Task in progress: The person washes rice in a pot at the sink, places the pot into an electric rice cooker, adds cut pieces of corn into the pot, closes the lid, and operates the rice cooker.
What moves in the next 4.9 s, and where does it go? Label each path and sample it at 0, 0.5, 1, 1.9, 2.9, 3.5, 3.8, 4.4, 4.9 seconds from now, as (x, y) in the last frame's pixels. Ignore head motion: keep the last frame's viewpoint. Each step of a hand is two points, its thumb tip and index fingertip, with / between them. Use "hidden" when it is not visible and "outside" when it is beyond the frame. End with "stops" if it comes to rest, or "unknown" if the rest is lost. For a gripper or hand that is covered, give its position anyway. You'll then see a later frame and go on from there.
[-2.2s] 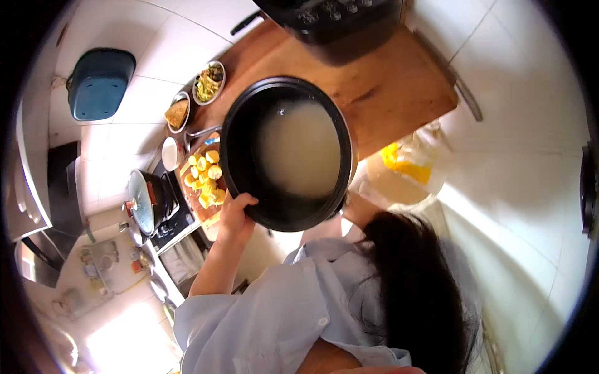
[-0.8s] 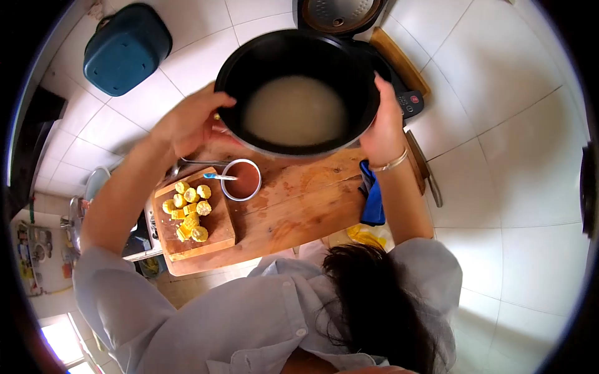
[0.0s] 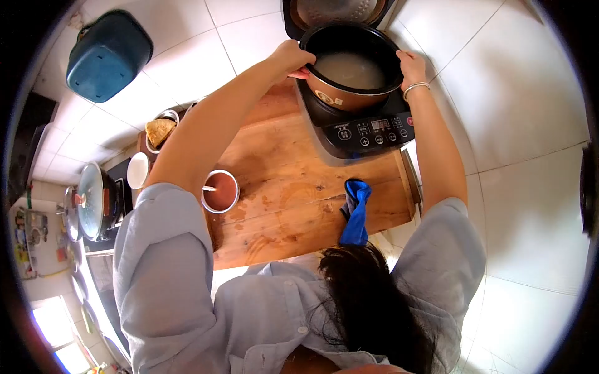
black inner rice pot: (351, 65) (345, 80) stops
left hand: (314, 59)/(309, 60) (310, 78)/(302, 86) (318, 78)/(302, 83) (149, 234)/(144, 229) (154, 230)/(151, 218) (163, 242)/(155, 240) (162, 243)/(150, 234) (165, 247)/(156, 235) (164, 251)/(155, 238)
right hand: (395, 51)/(395, 51) (383, 71)/(384, 65) (387, 76)/(392, 64) (158, 229)/(157, 218) (163, 217)/(158, 210) (170, 222)/(163, 215) (171, 228)/(169, 223) (166, 238)/(157, 226) (168, 245)/(154, 230)

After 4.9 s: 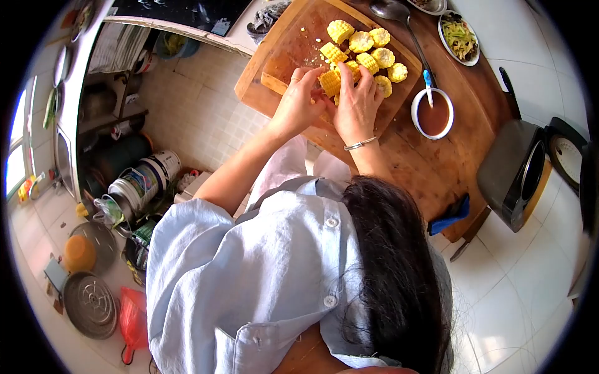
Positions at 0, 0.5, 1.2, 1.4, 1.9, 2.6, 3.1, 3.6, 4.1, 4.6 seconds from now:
pair of corn cob pieces: (339, 79) (348, 78) (356, 80) (361, 83) (535, 186) (525, 146) (518, 142) hidden hidden hidden
corn cob piece: (347, 100) (347, 100) (324, 91) (322, 97) (518, 172) (545, 142) (544, 146) (526, 159) hidden hidden
left hand: (322, 98)/(326, 70) (311, 89)/(314, 68) (323, 101)/(318, 83) (321, 111)/(322, 83) (519, 197)/(535, 181) (544, 155)/(552, 141) (543, 158)/(552, 147) (528, 160)/(532, 154) (524, 155)/(524, 151) (525, 154)/(525, 150)
right hand: (331, 94)/(343, 65) (342, 88)/(358, 67) (356, 92)/(370, 65) (353, 98)/(381, 64) (531, 194)/(548, 193) (525, 148)/(529, 152) (522, 150)/(526, 150) (523, 149)/(524, 145) stops

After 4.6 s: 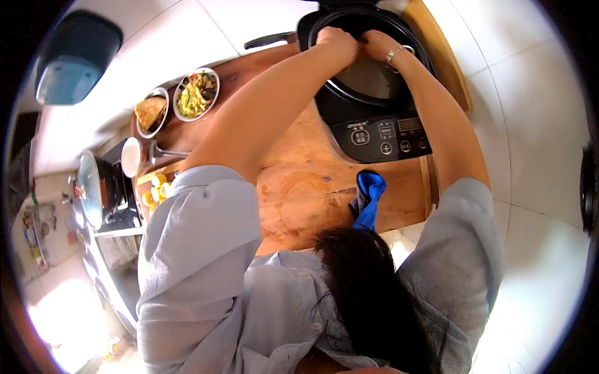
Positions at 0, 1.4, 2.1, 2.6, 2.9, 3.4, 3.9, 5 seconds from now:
corn cob piece: (156, 212) (156, 212) (157, 212) (157, 213) (147, 221) (230, 92) hidden (363, 49)
pair of corn cob pieces: (163, 198) (163, 198) (163, 203) (157, 210) (150, 210) (316, 57) (378, 65) (365, 67)
left hand: (343, 54)/(344, 50) (150, 230)/(142, 222) (153, 222)/(149, 210) (153, 222)/(148, 212) (146, 231)/(139, 222) (216, 111)/(200, 90) (358, 57)/(353, 47) (355, 67)/(357, 56)
right hand: (364, 45)/(362, 42) (164, 206)/(156, 199) (166, 198)/(160, 189) (167, 213)/(153, 199) (156, 218)/(149, 200) (322, 63)/(343, 40) (380, 51)/(390, 41) (380, 59)/(382, 47)

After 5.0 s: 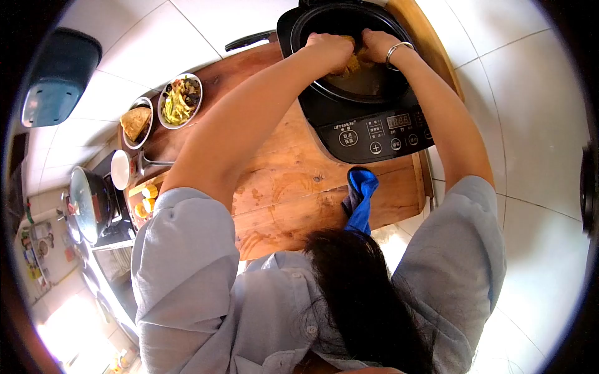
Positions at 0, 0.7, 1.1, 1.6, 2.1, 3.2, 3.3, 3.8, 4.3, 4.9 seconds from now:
pair of corn cob pieces: (144, 208) (144, 208) (144, 208) (144, 208) (144, 208) (126, 232) (129, 239) (143, 251) (143, 245) (122, 252)
corn cob piece: (150, 191) (150, 191) (150, 191) (150, 191) (150, 191) (137, 216) (135, 221) (142, 211) (142, 211) (122, 231)
left hand: (340, 63)/(342, 51) (337, 66)/(342, 51) (330, 56)/(330, 45) (146, 206)/(133, 192) (137, 225)/(130, 216) (123, 239)/(121, 225) (125, 246)/(123, 231) (145, 255)/(136, 242) (148, 249)/(133, 238) (123, 262)/(114, 241)
right hand: (366, 53)/(368, 40) (356, 49)/(364, 41) (365, 46)/(366, 33) (131, 195)/(131, 182) (147, 208)/(131, 202) (130, 236)/(121, 224) (135, 244)/(123, 235) (160, 232)/(152, 227) (152, 226)/(142, 221) (120, 230)/(116, 225)

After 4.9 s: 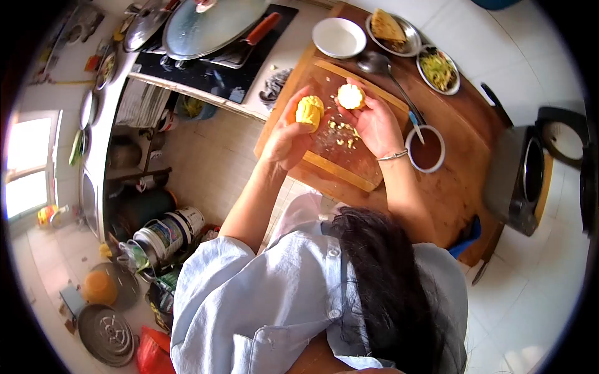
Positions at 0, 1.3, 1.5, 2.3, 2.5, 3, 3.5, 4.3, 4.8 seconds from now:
pair of corn cob pieces: (310, 112) (548, 177) (541, 167) (536, 171) (526, 171) (529, 171) (530, 169) (532, 165) hidden
corn cob piece: (351, 96) (530, 180) (521, 177) hidden hidden hidden hidden hidden hidden
left hand: (313, 126)/(310, 88) (554, 184)/(552, 175) (548, 174)/(546, 165) (539, 177)/(536, 165) (533, 176)/(529, 171) (530, 177)/(535, 164) (528, 179)/(531, 167) (535, 165)/(535, 160) (528, 187)/(526, 179)
right hand: (367, 96)/(351, 83) (531, 183)/(533, 178) (521, 183)/(524, 178) (535, 176)/(539, 167) (529, 181)/(532, 173) (522, 179)/(523, 172) (529, 179)/(532, 169) (520, 175)/(519, 172) (532, 183)/(536, 171)

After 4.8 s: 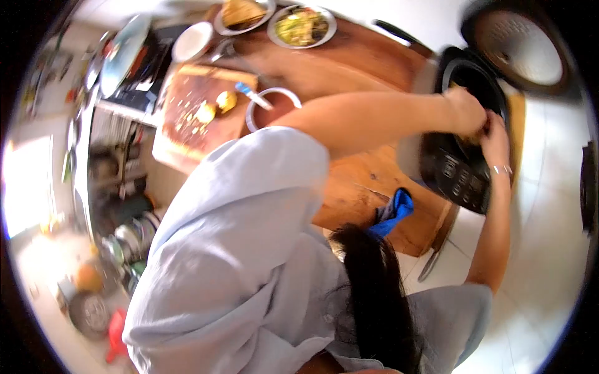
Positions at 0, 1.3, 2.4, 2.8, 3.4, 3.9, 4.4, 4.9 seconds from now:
corn cob piece: (206, 112) (206, 112) (200, 111) (203, 112) (167, 108) (422, 86) (479, 96) (473, 103)
corn cob piece: (226, 100) (226, 100) (214, 96) (214, 93) (194, 94) (461, 121) (483, 113) (481, 109)
left hand: (467, 132)/(463, 122) (432, 119)/(431, 96) (193, 113)/(192, 102) (200, 120)/(199, 104) (153, 113)/(171, 95) (414, 82)/(427, 76) (482, 110)/(481, 96) (471, 110)/(471, 97)
right hand: (482, 128)/(486, 110) (503, 178)/(501, 172) (211, 101)/(211, 86) (214, 92)/(211, 88) (196, 95)/(188, 86) (479, 142)/(469, 111) (487, 111)/(486, 105) (481, 109)/(481, 104)

